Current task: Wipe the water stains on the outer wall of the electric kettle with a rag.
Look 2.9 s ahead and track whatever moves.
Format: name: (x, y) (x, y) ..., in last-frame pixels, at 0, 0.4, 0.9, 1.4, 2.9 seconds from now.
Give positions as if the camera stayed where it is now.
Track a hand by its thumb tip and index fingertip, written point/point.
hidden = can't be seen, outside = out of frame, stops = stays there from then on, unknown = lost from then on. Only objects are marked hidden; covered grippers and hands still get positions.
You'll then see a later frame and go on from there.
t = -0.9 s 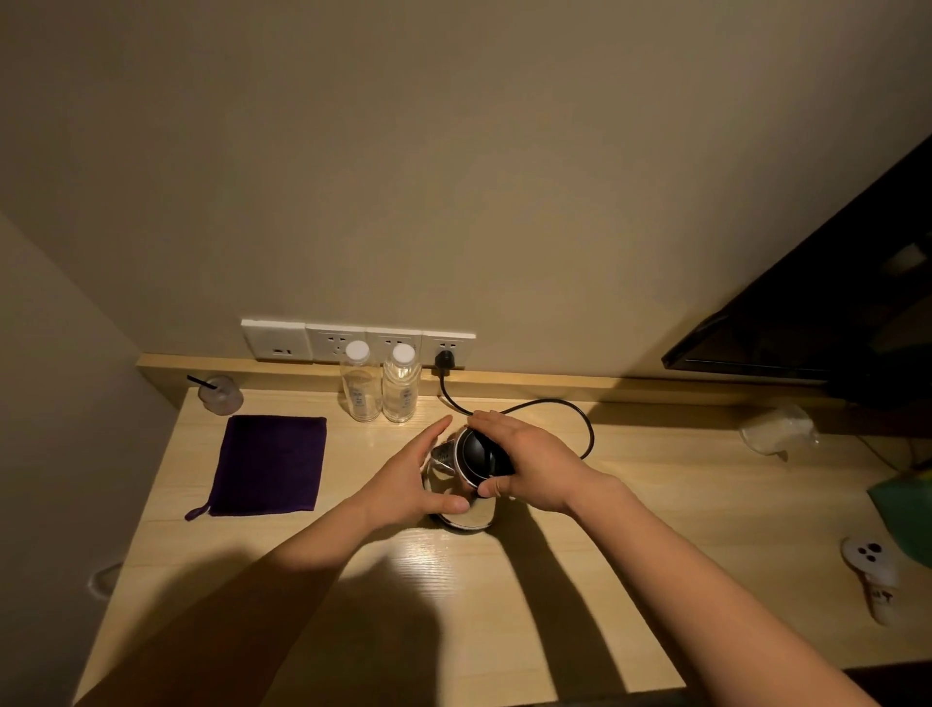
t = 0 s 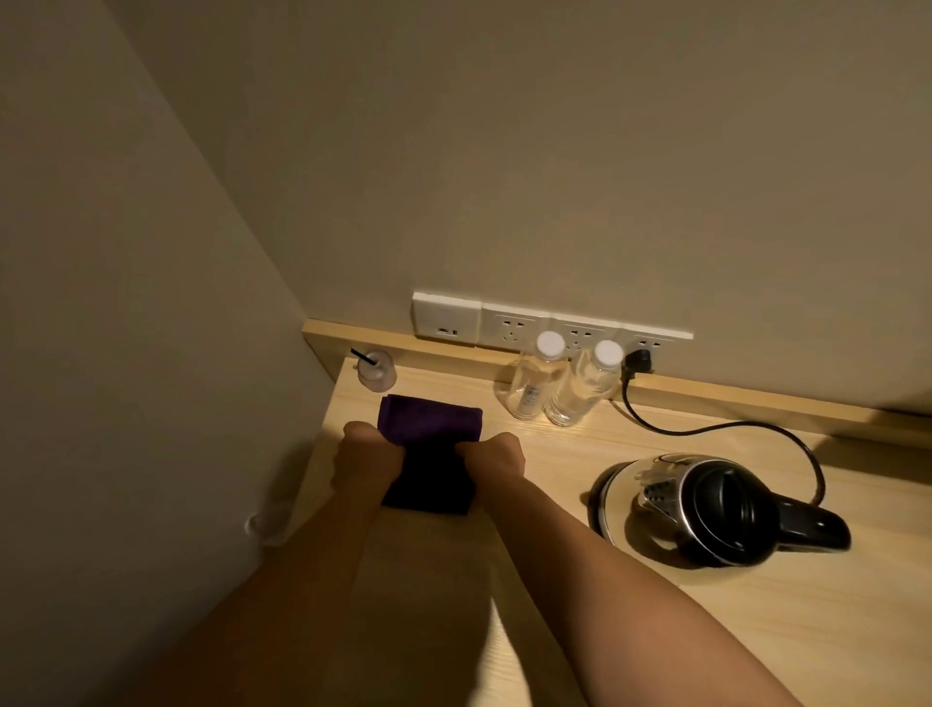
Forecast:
purple rag: (430, 453) (424, 453) (543, 494) (678, 464) (725, 450)
left hand: (400, 448)/(375, 445) (401, 452)/(401, 452) (488, 441)/(544, 453) (593, 406)/(641, 403) (732, 437)/(728, 457)
right hand: (461, 449)/(476, 453) (459, 440)/(467, 443) (584, 458)/(581, 440) (722, 449)/(731, 456) (765, 520)/(769, 490)

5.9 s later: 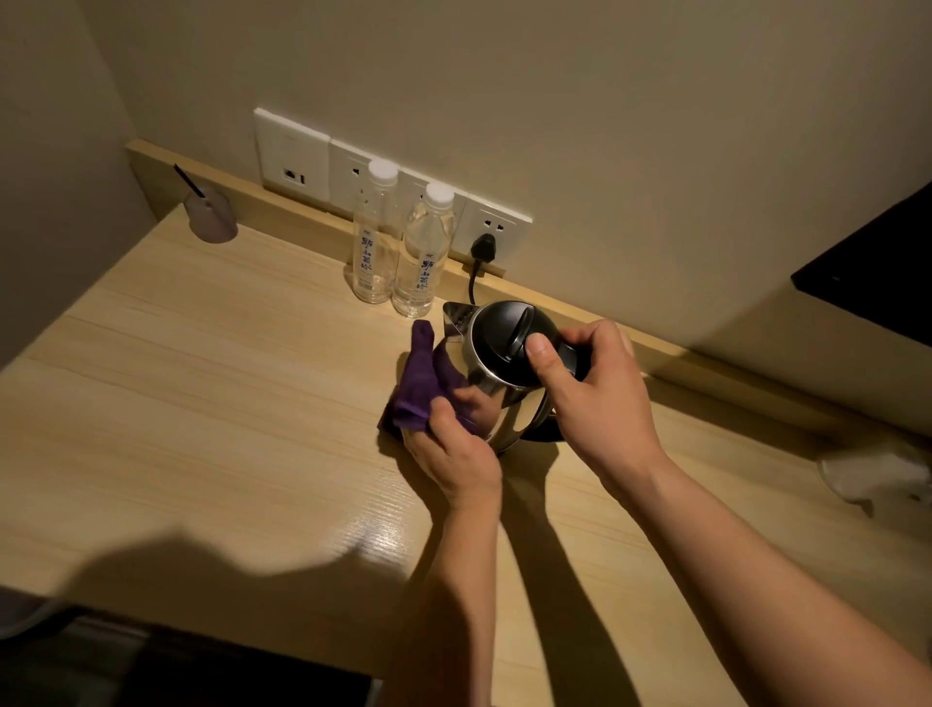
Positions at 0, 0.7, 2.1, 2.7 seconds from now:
purple rag: (424, 391) (361, 321) (210, 287) (225, 287)
left hand: (441, 402)/(451, 396) (302, 282)/(345, 275) (176, 254)/(204, 239) (195, 292)/(206, 258)
right hand: (534, 332)/(555, 340) (528, 331)/(548, 328) (264, 311)/(278, 281) (224, 315)/(259, 273)

